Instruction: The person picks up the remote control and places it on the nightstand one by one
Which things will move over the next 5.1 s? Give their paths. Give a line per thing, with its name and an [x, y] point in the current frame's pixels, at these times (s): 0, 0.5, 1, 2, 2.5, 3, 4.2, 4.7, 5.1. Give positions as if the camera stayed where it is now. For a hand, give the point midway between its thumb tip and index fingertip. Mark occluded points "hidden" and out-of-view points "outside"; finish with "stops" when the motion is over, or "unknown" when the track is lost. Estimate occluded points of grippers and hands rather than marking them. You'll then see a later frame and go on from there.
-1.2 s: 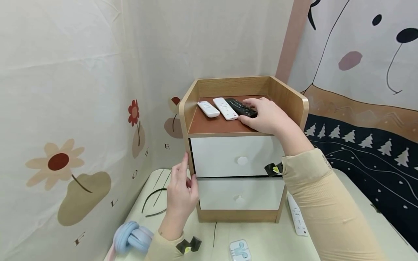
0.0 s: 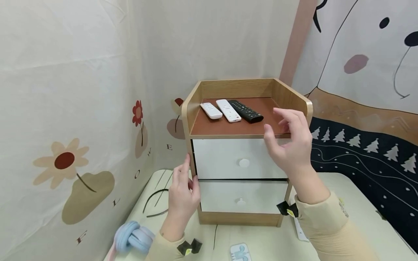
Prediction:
white remote control: [300, 229] [300, 229] [300, 229] [300, 229] [300, 229] [295, 216] [302, 216] [304, 212] [309, 207]
right hand: [265, 118] [298, 134] [307, 161] [298, 195] [294, 205] [288, 215] [294, 215] [295, 212] [298, 203]

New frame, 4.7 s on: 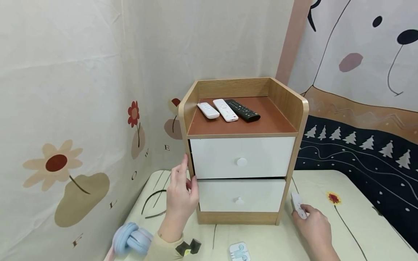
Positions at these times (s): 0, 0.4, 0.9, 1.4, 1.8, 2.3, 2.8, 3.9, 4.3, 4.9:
white remote control: [300, 209] [304, 202] [305, 182] [317, 150] [325, 129] [323, 104] [289, 110] [260, 113] [254, 110] [249, 108]
right hand: [293, 210] [296, 201] [298, 183] [311, 153] [320, 134] [317, 109] [284, 114] [256, 118] [251, 114] [245, 112]

